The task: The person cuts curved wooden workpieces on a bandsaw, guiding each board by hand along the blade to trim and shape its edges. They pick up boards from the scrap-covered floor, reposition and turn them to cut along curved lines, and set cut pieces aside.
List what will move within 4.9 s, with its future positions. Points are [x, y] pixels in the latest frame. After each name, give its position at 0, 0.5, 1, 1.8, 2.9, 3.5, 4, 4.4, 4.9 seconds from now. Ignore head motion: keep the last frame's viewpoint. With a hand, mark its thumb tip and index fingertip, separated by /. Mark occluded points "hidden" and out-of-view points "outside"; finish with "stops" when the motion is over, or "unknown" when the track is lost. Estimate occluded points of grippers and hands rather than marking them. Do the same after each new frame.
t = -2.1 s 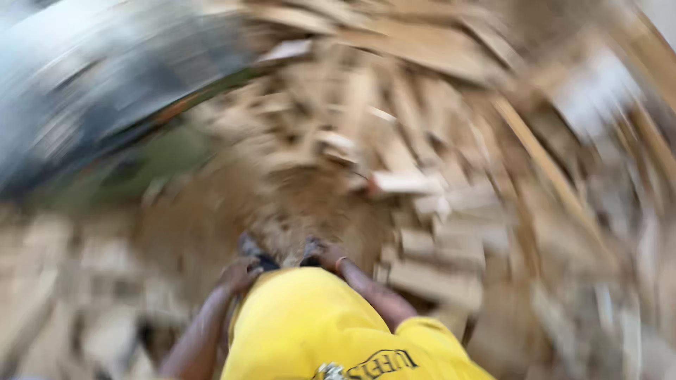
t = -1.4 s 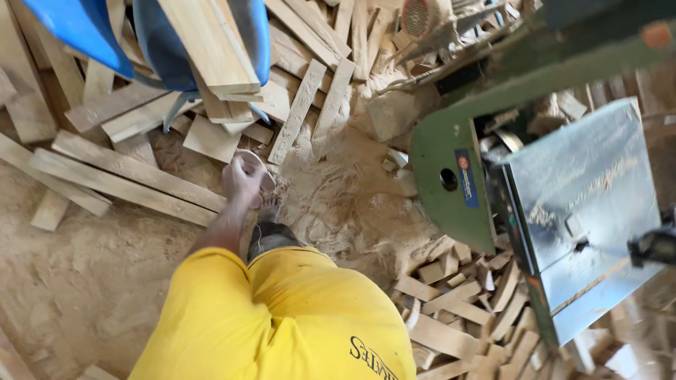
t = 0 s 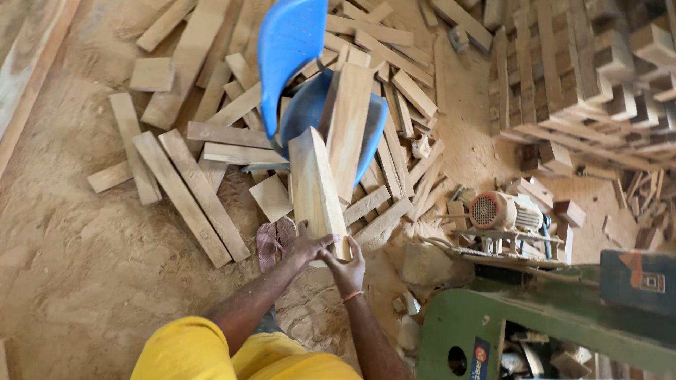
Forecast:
wide wooden board with curved pencil lines: [317, 190] [326, 231] [359, 356] outside outside outside outside outside outside
left hand: [340, 235]/[306, 218] [290, 210]/[300, 206] [350, 327]/[359, 323] outside outside outside outside outside outside
right hand: [321, 252]/[347, 236] [350, 272]/[363, 258] outside outside outside outside outside outside outside

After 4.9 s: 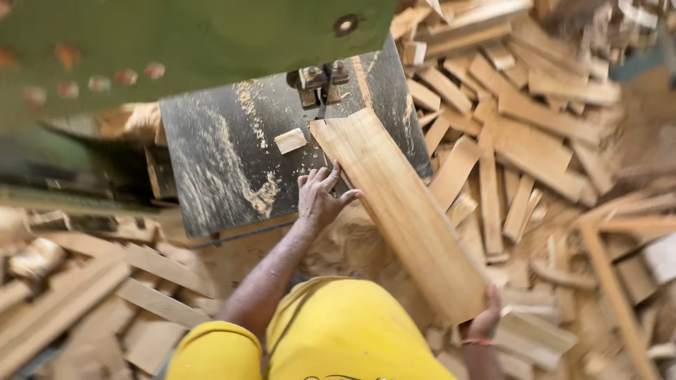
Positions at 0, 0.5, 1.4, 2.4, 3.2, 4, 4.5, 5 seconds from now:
wide wooden board with curved pencil lines: [399, 211] [400, 201] [395, 206] [394, 198] [393, 192] [390, 193] [388, 187] [383, 182]
left hand: [362, 196]/[335, 160] [361, 187]/[332, 150] [362, 194]/[327, 152] [359, 184]/[333, 151] [355, 177]/[335, 151] [353, 174]/[332, 183] [350, 168]/[329, 183] [346, 163]/[329, 183]
right hand: [495, 286]/[476, 274] [496, 275]/[477, 262] [494, 279]/[477, 267] [493, 276]/[472, 262] [486, 274]/[468, 264] [481, 276]/[463, 263] [477, 271]/[458, 261] [470, 269]/[453, 261]

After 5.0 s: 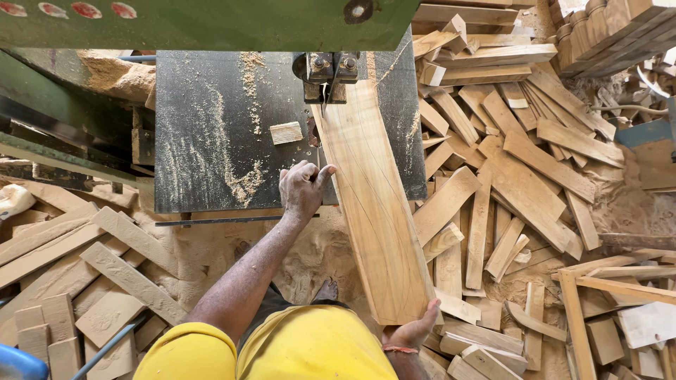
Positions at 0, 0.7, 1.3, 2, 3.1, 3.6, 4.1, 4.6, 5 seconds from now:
wide wooden board with curved pencil lines: [371, 196] [367, 190] [367, 187] [363, 184] [356, 179] [354, 175] [351, 170] [349, 166] [346, 162]
left hand: [336, 169]/[315, 186] [340, 171]/[319, 187] [340, 168]/[321, 183] [339, 190]/[316, 193] [329, 174]/[306, 189] [324, 177]/[312, 183] [321, 171]/[314, 175] [319, 170]/[313, 169] [317, 166]/[315, 164]
right hand: [440, 303]/[426, 291] [418, 303]/[412, 295] [412, 283]/[405, 262] [404, 271]/[397, 256] [389, 263]/[383, 250] [382, 257]/[375, 245] [375, 252]/[369, 242] [368, 248]/[363, 236] [365, 245]/[361, 234]

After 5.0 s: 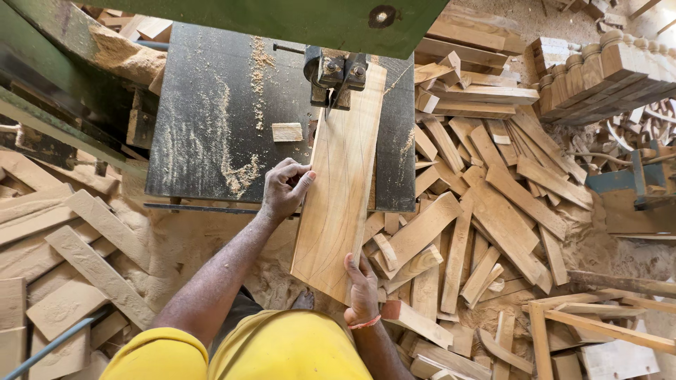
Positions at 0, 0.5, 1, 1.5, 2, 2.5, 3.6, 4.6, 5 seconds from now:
wide wooden board with curved pencil lines: [340, 173] [339, 169] [338, 165] [337, 158] [335, 155] [335, 148] [337, 139] [338, 140] [341, 133]
left hand: [312, 173]/[311, 171] [308, 175]/[307, 162] [305, 171]/[306, 159] [306, 174]/[305, 160] [297, 175]/[301, 159] [299, 172]/[300, 157] [307, 199]/[299, 167] [312, 242]/[303, 189] [317, 236]/[304, 182]
right hand: [350, 255]/[347, 245] [347, 251]/[343, 242] [345, 244]/[343, 234] [345, 238]/[341, 230] [341, 234]/[341, 224] [342, 228]/[344, 218] [348, 219]/[356, 207] [321, 246]/[369, 207] [327, 239]/[370, 199]

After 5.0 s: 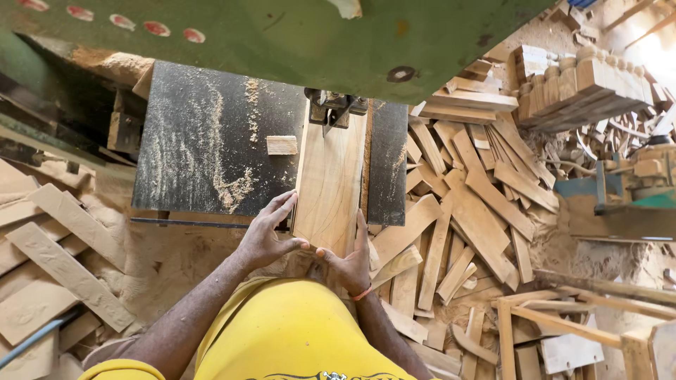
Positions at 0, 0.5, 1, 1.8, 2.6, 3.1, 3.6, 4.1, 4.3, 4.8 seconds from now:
left hand: [307, 247]/[294, 193] [302, 252]/[291, 199] [302, 245]/[291, 193] [304, 236]/[292, 185] [290, 238]/[287, 194] [291, 235]/[287, 189] [296, 231]/[289, 184] [302, 225]/[292, 178] [304, 223]/[293, 176] [308, 216]/[295, 171]
right hand: [317, 251]/[359, 211] [306, 256]/[357, 213] [307, 248]/[357, 206] [306, 242]/[357, 198] [304, 245]/[349, 204] [300, 238]/[350, 198] [307, 232]/[355, 192] [307, 229]/[357, 188] [308, 226]/[358, 183] [312, 221]/[361, 177]

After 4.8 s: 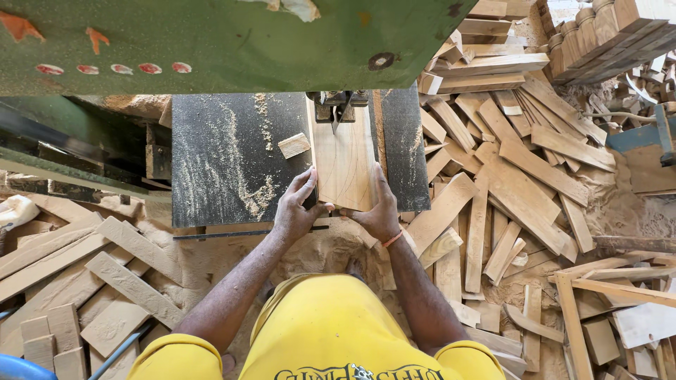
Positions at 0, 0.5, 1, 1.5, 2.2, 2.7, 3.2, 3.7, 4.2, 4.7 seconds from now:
wide wooden board with curved pencil lines: [342, 127] [341, 123] [337, 120] [335, 119] [336, 121] [336, 119] [335, 118] [335, 124] [333, 114] [330, 109]
left hand: [334, 209]/[314, 168] [336, 203]/[315, 164] [338, 198]/[315, 160] [339, 193]/[314, 157] [344, 190]/[318, 158] [344, 183]/[319, 151] [346, 177]/[318, 147] [346, 186]/[321, 158] [347, 170]/[319, 144] [349, 165]/[319, 139]
right hand: [338, 213]/[380, 162] [342, 206]/[380, 157] [344, 200]/[381, 150] [345, 196]/[380, 143] [352, 193]/[383, 144] [353, 186]/[378, 131] [353, 181]/[377, 124] [357, 189]/[376, 142] [356, 174]/[377, 117] [357, 166]/[373, 111]

